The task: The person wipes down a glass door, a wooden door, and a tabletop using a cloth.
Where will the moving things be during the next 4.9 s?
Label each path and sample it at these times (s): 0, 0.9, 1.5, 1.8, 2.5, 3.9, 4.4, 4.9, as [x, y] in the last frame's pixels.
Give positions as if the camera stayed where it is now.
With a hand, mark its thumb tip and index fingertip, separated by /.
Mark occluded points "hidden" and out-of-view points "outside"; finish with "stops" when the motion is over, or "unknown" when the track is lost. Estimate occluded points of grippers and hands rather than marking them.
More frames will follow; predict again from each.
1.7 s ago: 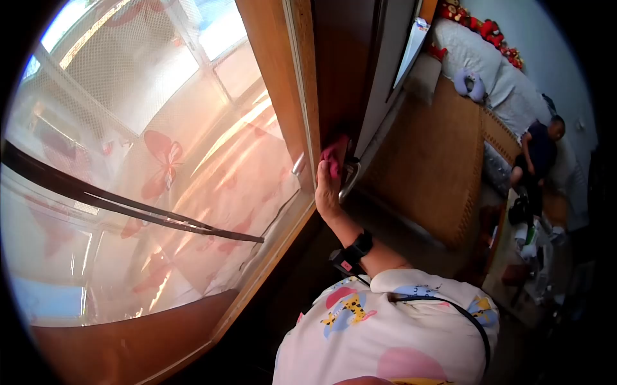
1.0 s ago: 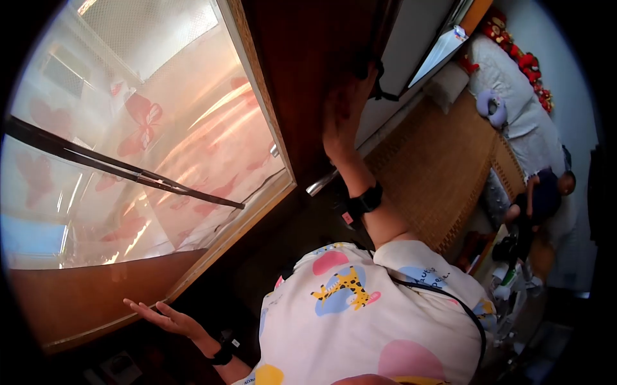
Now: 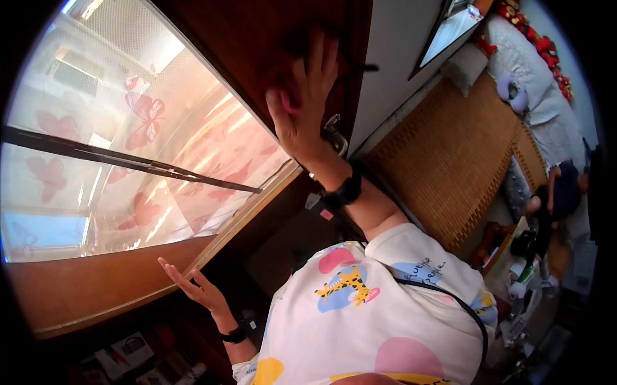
pink and black cleaning cloth: [304, 72] [324, 95] [295, 149] [312, 141] [269, 99] [262, 99] outside hidden
left hand: [187, 274]/[164, 264] [218, 243]/[205, 232] [214, 251]/[213, 244] [217, 250]/[218, 246] [233, 251]/[233, 247] [209, 275]/[196, 268] [218, 270]/[199, 263] [225, 271]/[200, 265]
right hand: [265, 66]/[275, 40] [325, 89]/[351, 67] [258, 171]/[284, 141] [295, 146]/[320, 127] [242, 83]/[253, 31] [221, 70]/[262, 10] [229, 64]/[262, 10] unknown

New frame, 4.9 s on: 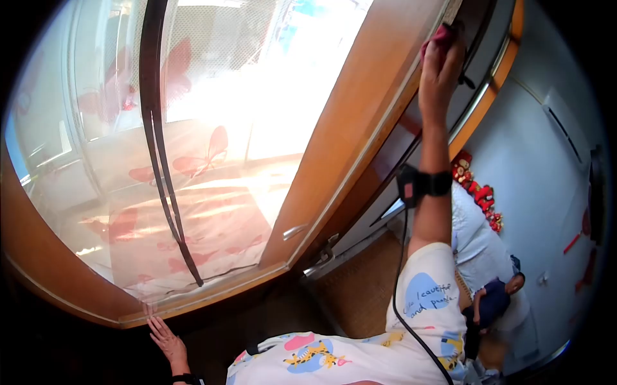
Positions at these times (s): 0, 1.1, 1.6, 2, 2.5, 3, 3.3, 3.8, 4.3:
pink and black cleaning cloth: [443, 40] outside hidden hidden hidden hidden hidden [23, 196] hidden
left hand: [176, 339]/[154, 320] [174, 336]/[157, 318] [174, 338]/[155, 318] [174, 341]/[155, 320] [155, 337]/[147, 320] [153, 339]/[147, 316] [151, 337]/[147, 317] [150, 339]/[145, 315] [161, 335]/[153, 317]

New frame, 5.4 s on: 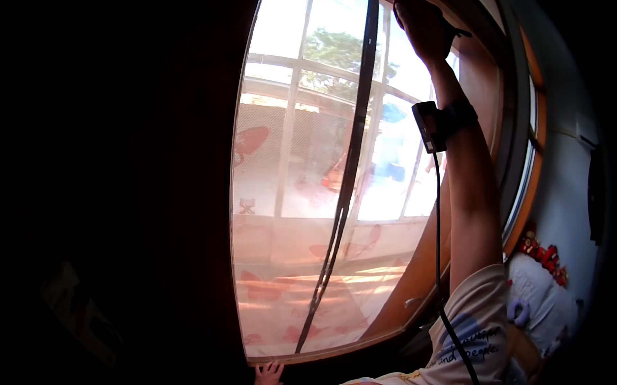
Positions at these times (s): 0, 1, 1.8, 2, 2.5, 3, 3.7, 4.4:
pink and black cleaning cloth: [426, 21] [447, 48] [430, 221] [462, 106] [439, 195] [476, 153] [379, 303] hidden
right hand: [392, 10]/outside [430, 36]/[439, 15] [423, 224]/[417, 209] [453, 101]/[455, 75] [416, 241]/[417, 220] [472, 131]/[477, 108] [385, 320]/[370, 320] [426, 49]/[425, 40]

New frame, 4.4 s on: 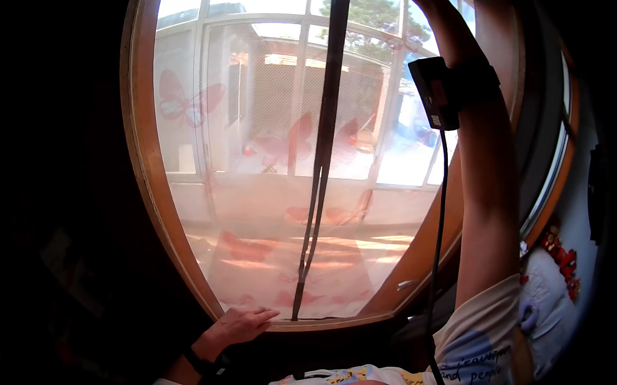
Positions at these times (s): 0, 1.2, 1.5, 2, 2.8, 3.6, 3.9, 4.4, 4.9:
pink and black cleaning cloth: hidden [179, 104] [194, 214] [244, 149] [317, 298] [367, 262] [368, 289] [453, 133] [393, 290]
left hand: [271, 314]/[278, 301] [191, 88]/[164, 36] [232, 258]/[215, 235] [265, 156]/[254, 114] [309, 303]/[331, 298] [367, 284]/[386, 273] [364, 291]/[386, 285] [450, 153]/[477, 138] [384, 296]/[405, 292]
right hand: outside [334, 287]/[327, 291] [352, 298]/[347, 298] [359, 311]/[356, 310] [358, 330]/[352, 328] [384, 329]/[380, 328] [391, 333]/[386, 331] [391, 331]/[387, 330] [397, 337]/[394, 336]

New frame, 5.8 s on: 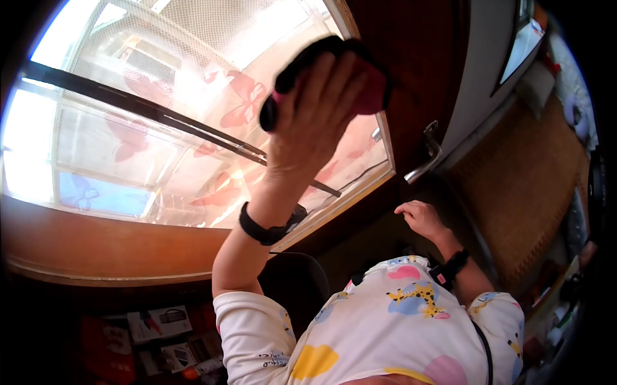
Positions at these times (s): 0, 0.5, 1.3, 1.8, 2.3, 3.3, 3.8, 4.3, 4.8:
pink and black cleaning cloth: [330, 82] [347, 174] [323, 151] [303, 136] [310, 131] [313, 142] [308, 128] [318, 153] [230, 61]
left hand: [352, 121]/[361, 86] [336, 178]/[357, 161] [327, 170]/[334, 145] [318, 163]/[306, 144] [323, 162]/[308, 141] [326, 164]/[313, 142] [324, 161]/[311, 138] [326, 179]/[329, 160] [319, 68]/[306, 27]
right hand: [407, 212]/[402, 211] [402, 210]/[396, 205] [351, 142]/[359, 126] [314, 119]/[324, 109] [323, 110]/[336, 112] [323, 113]/[335, 119] [321, 107]/[332, 112] [338, 141]/[347, 145] [411, 194]/[417, 197]

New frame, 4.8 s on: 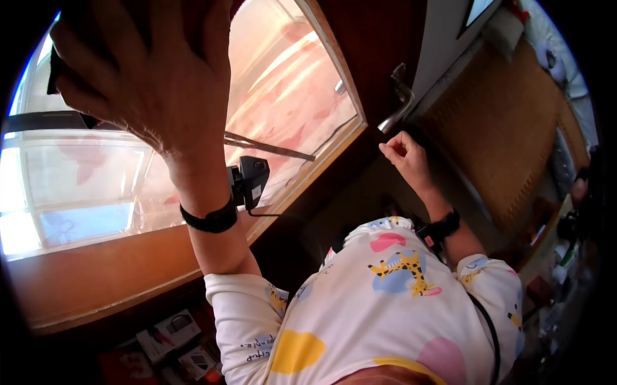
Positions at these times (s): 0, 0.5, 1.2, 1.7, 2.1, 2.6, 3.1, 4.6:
pink and black cleaning cloth: [130, 34] [343, 126] [323, 99] [317, 115] [42, 96] [335, 132] [90, 145] [265, 213]
left hand: [242, 9]/outside [333, 138]/[351, 120] [321, 124]/[339, 98] [303, 120]/[322, 94] [130, 69]/[73, 50] [326, 144]/[344, 126] [85, 148]/[34, 133] [258, 221]/[264, 209]
right hand: [385, 139]/[391, 142] [401, 143]/[399, 143] [389, 145]/[387, 142] [395, 149]/[394, 146] [373, 150]/[372, 147] [395, 154]/[394, 150] [367, 160]/[367, 156] [349, 191]/[348, 186]

